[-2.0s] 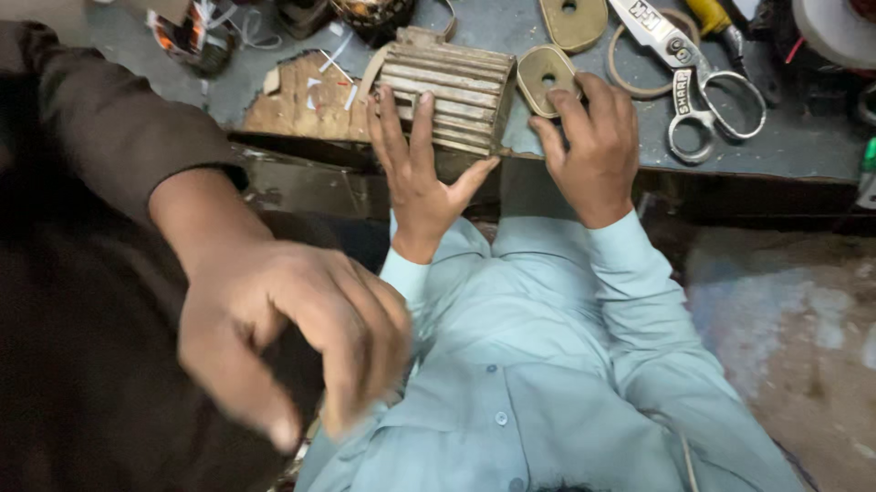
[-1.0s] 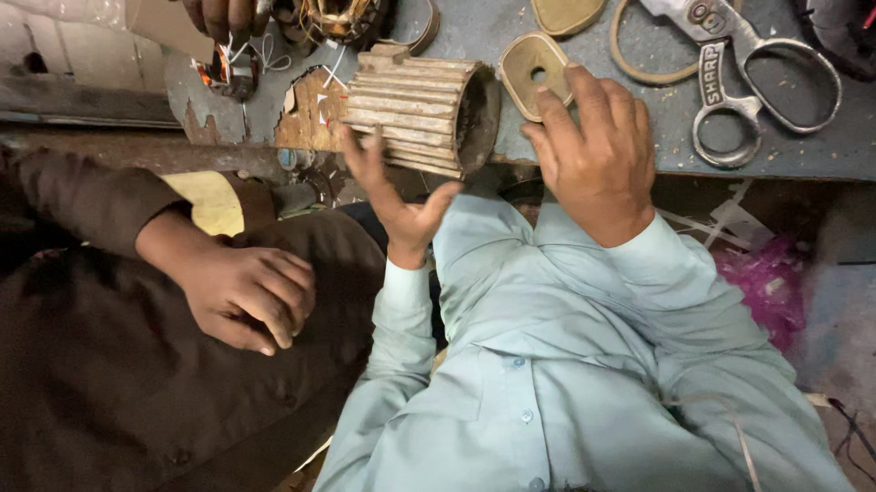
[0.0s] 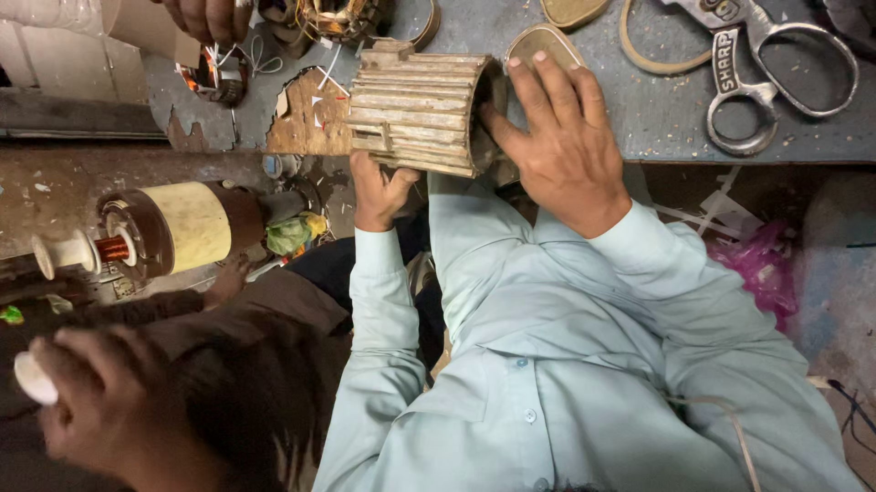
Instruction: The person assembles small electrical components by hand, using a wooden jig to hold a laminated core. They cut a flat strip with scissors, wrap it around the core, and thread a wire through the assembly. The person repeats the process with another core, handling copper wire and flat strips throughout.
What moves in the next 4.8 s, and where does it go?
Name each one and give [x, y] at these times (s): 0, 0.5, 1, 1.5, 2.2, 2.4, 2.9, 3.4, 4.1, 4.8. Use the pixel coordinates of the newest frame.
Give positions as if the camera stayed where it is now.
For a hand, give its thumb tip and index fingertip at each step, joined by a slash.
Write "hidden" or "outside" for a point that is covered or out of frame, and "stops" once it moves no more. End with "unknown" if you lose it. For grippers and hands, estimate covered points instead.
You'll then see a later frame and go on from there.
large tan oval wooden former: [575, 8] [575, 8] [575, 8] [575, 8] outside outside [527, 32] [496, 64] stops
large steel scissors: [727, 11] [727, 11] [727, 11] [727, 11] [727, 11] [727, 11] [727, 11] outside [685, 58] [436, 194]
wide tan cardboard strip loop: hidden hidden hidden hidden outside outside outside outside [343, 215] [376, 245]
left hand: [414, 173]/[407, 136] [425, 176]/[411, 137] [415, 177]/[403, 131] [385, 203]/[342, 113] [402, 253]/[378, 214] [416, 250]/[402, 235] outside outside [326, 242]/[330, 221] [355, 293]/[339, 259]
right hand: [513, 127]/[499, 110] [520, 125]/[504, 112] [520, 123]/[506, 111] [504, 143]/[482, 124] outside outside outside [588, 55]/[590, 18] [677, 130]/[706, 94] [408, 260]/[421, 245]

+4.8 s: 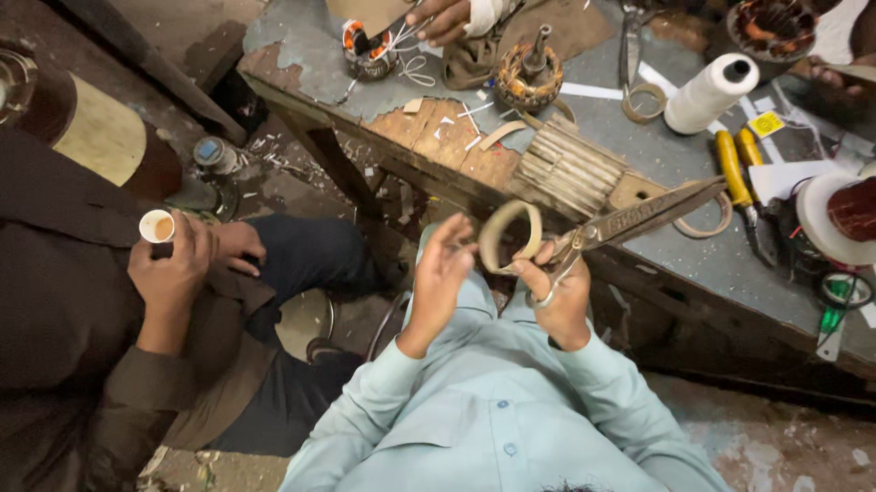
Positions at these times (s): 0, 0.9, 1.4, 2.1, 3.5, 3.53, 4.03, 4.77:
large tan oval wooden former: [638, 193] [638, 193] [638, 193] [638, 193] [685, 229] [688, 241] [579, 292] [541, 285]
large steel scissors: [589, 235] [491, 311] [500, 318] [633, 280] [732, 228] stops
wide tan cardboard strip loop: [511, 238] [472, 220] [474, 220] [468, 232] [642, 349] [648, 344] [577, 313] [675, 274]
left hand: [470, 258]/[468, 227] [458, 245]/[450, 225] [456, 250]/[451, 229] [441, 265]/[440, 240] [666, 235]/[694, 199] [663, 253]/[691, 212] [592, 304]/[580, 245] [537, 278]/[548, 246]
right hand: [521, 264]/[542, 260] [510, 371]/[504, 364] [540, 358]/[519, 363] [600, 312]/[607, 299] [688, 338]/[686, 322] [694, 336]/[693, 321] [605, 294]/[608, 277] [710, 221]/[705, 210]

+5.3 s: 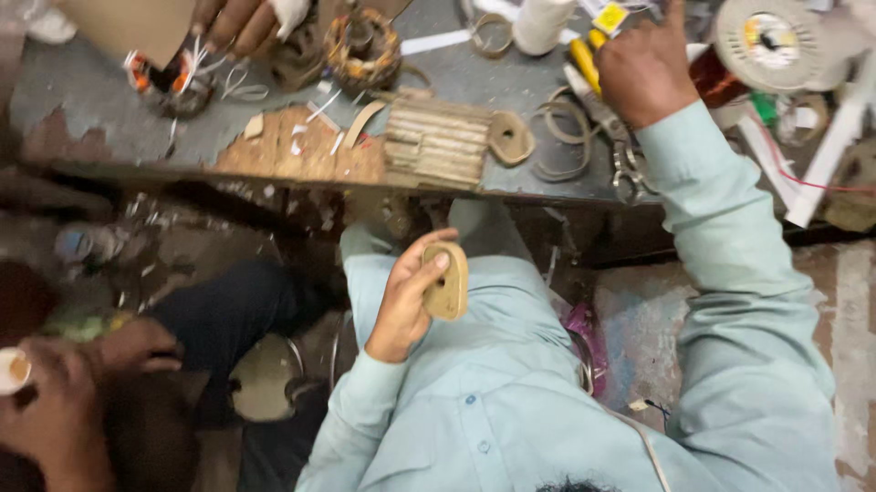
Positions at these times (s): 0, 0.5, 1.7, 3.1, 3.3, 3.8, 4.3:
large tan oval wooden former: [443, 282] [459, 296] [451, 281] [486, 271] [482, 277] [471, 294] [462, 274]
thin copper wire piece: hidden hidden [473, 255] [468, 294] [467, 310] [477, 353] [502, 276]
left hand: [444, 259]/[453, 234] [466, 275]/[473, 257] [462, 269]/[447, 223] [447, 311]/[456, 292] [456, 314]/[456, 290] [455, 330]/[449, 247] [463, 320]/[441, 228]
right hand: [615, 58]/[616, 66] [825, 76]/[819, 70] [488, 258]/[483, 244] [482, 321]/[495, 223] [485, 328]/[490, 228] [493, 341]/[476, 243] [494, 297]/[484, 257]

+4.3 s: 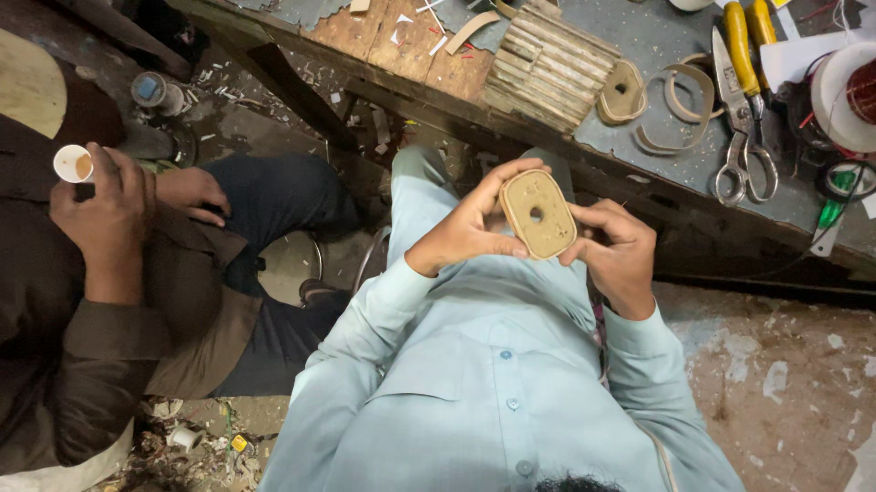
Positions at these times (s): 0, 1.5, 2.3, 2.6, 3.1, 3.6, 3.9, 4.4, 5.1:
large tan oval wooden former: [538, 215] [549, 211] [519, 180] [519, 181] [520, 200] [511, 221] [515, 224] [509, 213] [529, 229]
thin copper wire piece: [575, 232] [595, 229] [564, 204] [566, 206] [572, 211] [571, 225] [579, 222] [578, 220] [592, 239]
left hand: [524, 258]/[534, 162] [541, 252]/[547, 156] [543, 216]/[492, 145] [528, 204]/[496, 152] [479, 200]/[498, 178] [474, 217]/[500, 205] [476, 228]/[498, 194] [472, 238]/[490, 196] [505, 230]/[515, 227]
right hand: [558, 251]/[564, 207] [571, 231]/[579, 205] [566, 217]/[567, 197] [570, 209]/[577, 205] [572, 213]/[580, 209] [572, 222]/[585, 221] [578, 224]/[590, 221] [574, 221]/[587, 217] [602, 228]/[601, 228]

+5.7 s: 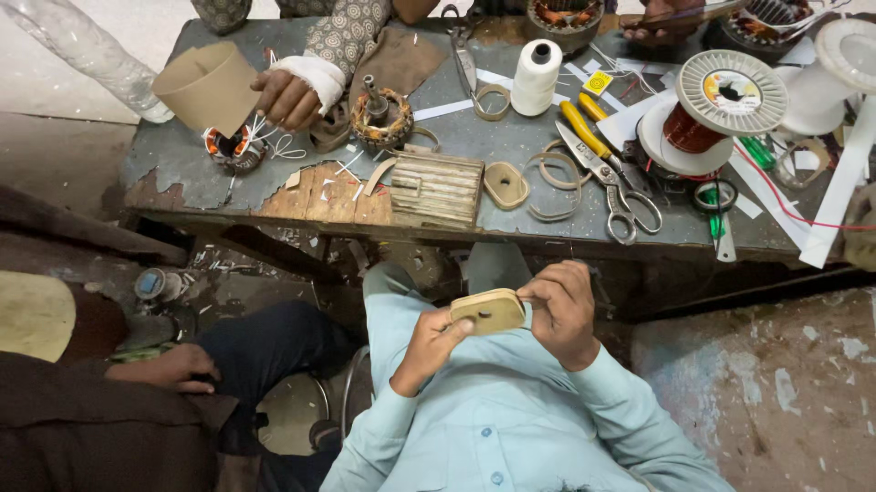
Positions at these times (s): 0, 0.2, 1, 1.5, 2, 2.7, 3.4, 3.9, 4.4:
large tan oval wooden former: [487, 312] [477, 310] [477, 299] [468, 323] [500, 304] [492, 307] [496, 314] [499, 297] [490, 284]
large steel scissors: [605, 175] [605, 175] [605, 175] [605, 175] [605, 175] [605, 175] [605, 175] [623, 175] [624, 273]
left hand: [469, 324]/[479, 311] [456, 340]/[457, 286] [459, 305]/[461, 279] [459, 308]/[459, 278] [484, 314]/[485, 283] [477, 342]/[478, 288] [477, 329]/[480, 315] [476, 309]/[469, 275] [471, 298]/[463, 267]
right hand: [526, 289]/[525, 289] [521, 289]/[523, 290] [468, 187]/[458, 103] [393, 297]/[384, 278] [531, 310]/[527, 298] [529, 300]/[529, 296] [535, 296]/[534, 298] [643, 230]/[639, 211] [610, 303]/[617, 293]

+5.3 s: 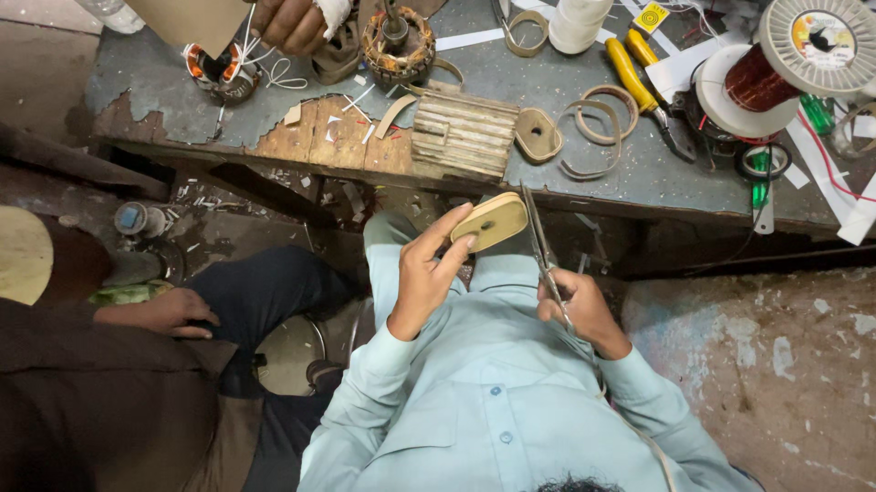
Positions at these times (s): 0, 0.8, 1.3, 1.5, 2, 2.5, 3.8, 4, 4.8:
large tan oval wooden former: [489, 223] [489, 222] [502, 243] [496, 250] [484, 250] [464, 240] [482, 235] [481, 241] [507, 252]
large steel scissors: [543, 262] [686, 108] [668, 119] stops
wide tan cardboard strip loop: [590, 142] [590, 142] [590, 142] [590, 142] [590, 142] [596, 125] [590, 82] stops
left hand: [471, 239]/[465, 206] [469, 240]/[463, 207] [482, 256]/[482, 225] [478, 261]/[478, 230] [464, 258]/[465, 231] [443, 251]/[438, 222] [451, 248]/[454, 222] [451, 246]/[453, 223] [472, 247]/[472, 238]
right hand: [537, 306]/[544, 299] [676, 169]/[680, 149] [573, 240]/[575, 213] [527, 261]/[535, 222] [518, 264]/[518, 234] [601, 155]/[605, 140] [512, 243]/[514, 222] [509, 247]/[509, 229] [506, 262]/[501, 233]

